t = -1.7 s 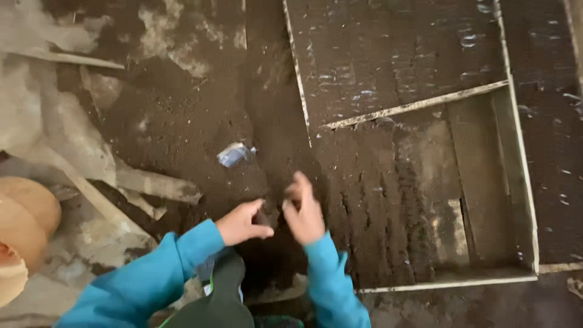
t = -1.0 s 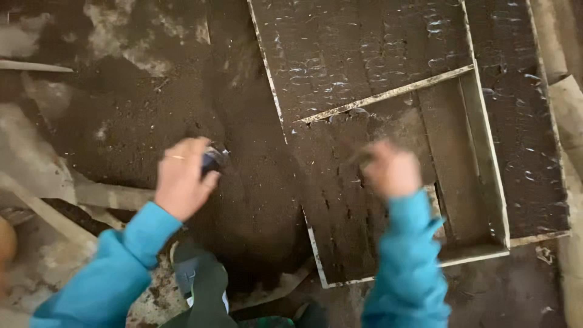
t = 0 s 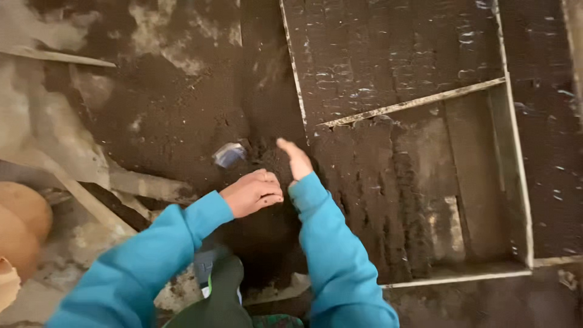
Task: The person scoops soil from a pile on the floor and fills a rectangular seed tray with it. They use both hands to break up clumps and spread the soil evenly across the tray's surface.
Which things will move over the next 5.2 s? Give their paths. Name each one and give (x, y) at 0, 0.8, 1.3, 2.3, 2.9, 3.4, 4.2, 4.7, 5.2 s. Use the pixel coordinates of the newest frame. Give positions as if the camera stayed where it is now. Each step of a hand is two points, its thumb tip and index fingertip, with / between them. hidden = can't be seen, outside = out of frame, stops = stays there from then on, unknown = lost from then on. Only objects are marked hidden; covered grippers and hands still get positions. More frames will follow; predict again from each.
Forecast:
small clear plastic seedling bag: (276, 198) (277, 191) (271, 216) (329, 199) (391, 130) hidden hidden hidden hidden
small clear plastic seedling bag: hidden hidden hidden hidden (230, 158) (253, 182) (273, 192) (267, 210) (267, 210)
left hand: (280, 195)/(282, 199) (274, 199)/(271, 197) (280, 239)/(279, 208) (270, 226)/(286, 186) (230, 154)/(225, 154) (244, 180)/(248, 177) (273, 200)/(273, 197) (276, 233)/(273, 201) (271, 220)/(272, 185)
right hand: (279, 142)/(281, 142) (292, 146)/(283, 154) (283, 220)/(287, 186) (343, 195)/(343, 184) (385, 157)/(393, 130) (252, 132)/(257, 138) (276, 154)/(275, 149) (282, 219)/(278, 188) (274, 217)/(270, 197)

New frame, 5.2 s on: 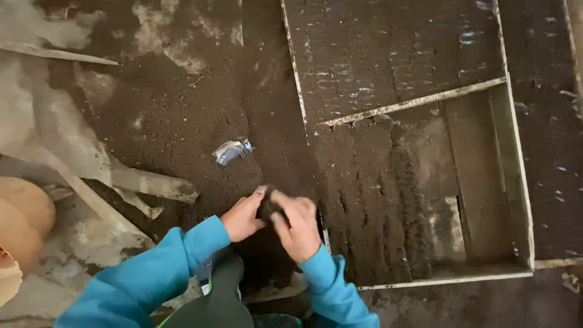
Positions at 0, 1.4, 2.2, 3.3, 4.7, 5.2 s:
small clear plastic seedling bag: hidden (279, 190) (279, 185) (264, 204) (397, 133) (391, 125)
left hand: (271, 218)/(274, 184) (283, 194)/(283, 194) (282, 197)/(279, 194) (268, 219)/(262, 205) (232, 151)/(225, 152) (227, 156)/(222, 155)
right hand: (275, 215)/(272, 195) (281, 134)/(278, 142) (299, 143)/(292, 147) (270, 201)/(280, 176) (405, 146)/(400, 136) (392, 128)/(394, 124)

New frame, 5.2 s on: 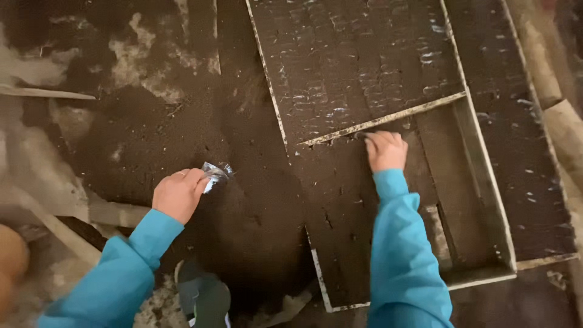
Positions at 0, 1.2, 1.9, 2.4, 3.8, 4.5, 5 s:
small clear plastic seedling bag: (210, 179) (267, 214) (265, 214) (251, 243) (373, 142) hidden hidden
left hand: (205, 182)/(201, 181) (271, 221)/(261, 223) (263, 223)/(262, 221) (260, 264)/(261, 238) (215, 185)/(202, 165) (250, 204)/(256, 204) (262, 216)/(263, 217)
right hand: (367, 141)/(368, 137) (279, 158)/(272, 174) (277, 178)/(273, 176) (262, 248)/(267, 219) (381, 147)/(373, 138) (242, 161)/(244, 162) (254, 169)/(258, 175)

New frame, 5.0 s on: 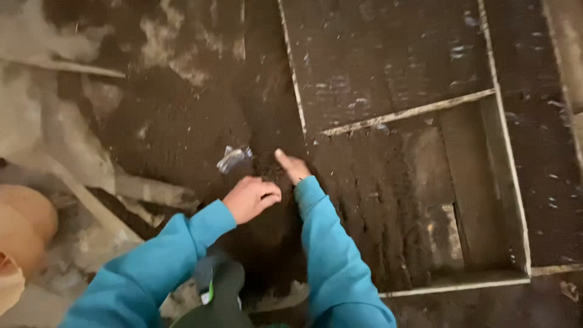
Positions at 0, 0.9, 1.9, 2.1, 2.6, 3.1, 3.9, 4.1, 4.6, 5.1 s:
small clear plastic seedling bag: (276, 198) (276, 191) (265, 216) (297, 212) (393, 129) (397, 134) hidden hidden hidden hidden
small clear plastic seedling bag: hidden hidden hidden hidden (237, 153) (241, 153) (276, 187) (275, 194) (279, 185) (271, 189)
left hand: (280, 197)/(281, 198) (275, 201)/(274, 195) (269, 224)/(272, 206) (281, 221)/(291, 177) (237, 159)/(233, 151) (235, 155)/(230, 153) (283, 200)/(275, 196) (278, 201)/(278, 203) (278, 194)/(272, 191) (269, 198)/(264, 195)
right hand: (274, 153)/(276, 160) (271, 142)/(276, 143) (277, 218)/(271, 204) (301, 219)/(300, 202) (396, 138)/(393, 131) (391, 139)/(398, 138) (286, 151)/(275, 156) (278, 155)/(280, 158) (287, 149)/(276, 146) (299, 175)/(292, 161)

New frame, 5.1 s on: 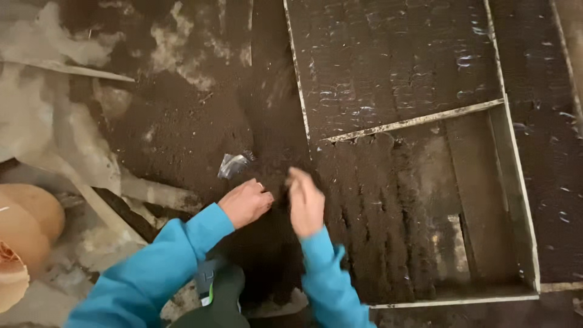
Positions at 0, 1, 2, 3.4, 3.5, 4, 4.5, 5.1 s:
small clear plastic seedling bag: (272, 197) (331, 201) hidden hidden hidden hidden hidden hidden
small clear plastic seedling bag: hidden hidden (271, 198) (272, 220) (267, 224) (278, 218) (395, 135) hidden
left hand: (270, 205)/(265, 203) (269, 205)/(274, 182) (266, 189)/(272, 190) (282, 243)/(280, 210) (274, 242)/(273, 218) (275, 227)/(281, 187) (241, 172)/(231, 147) (256, 186)/(258, 184)
right hand: (300, 184)/(292, 170) (350, 210)/(335, 191) (259, 149)/(265, 151) (285, 228)/(286, 194) (283, 214)/(299, 182) (278, 230)/(283, 199) (398, 141)/(397, 132) (269, 173)/(280, 144)

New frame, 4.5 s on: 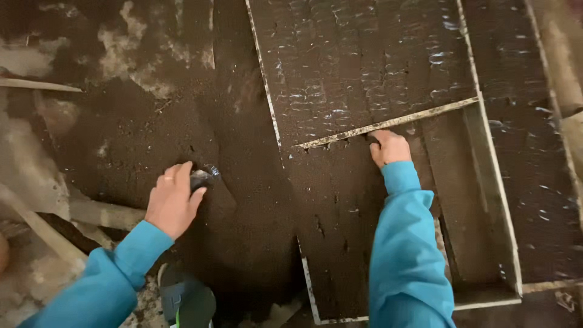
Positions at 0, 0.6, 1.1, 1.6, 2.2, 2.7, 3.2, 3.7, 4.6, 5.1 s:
small clear plastic seedling bag: hidden (215, 206) (235, 215) (241, 231) (226, 239) (259, 219) (251, 230) (257, 235) (241, 239) (331, 195)
crumpled bluish clear plastic bag: hidden hidden (217, 194) (242, 192) (258, 218) (271, 238) (259, 213) (249, 191) (246, 164) (246, 164)
left hand: (201, 191)/(188, 163) (211, 210)/(213, 207) (237, 240)/(236, 242) (234, 245)/(232, 224) (220, 238)/(225, 238) (264, 229)/(258, 229) (252, 244)/(250, 240) (253, 242)/(256, 240) (245, 252)/(236, 246) (243, 256)/(250, 210)
right hand: (374, 145)/(373, 134) (232, 190)/(245, 156) (264, 203)/(278, 195) (252, 240)/(245, 249) (222, 145)/(226, 142) (265, 181)/(253, 192) (259, 195)/(268, 200) (263, 255)/(270, 220) (248, 218)/(245, 211) (341, 201)/(337, 189)

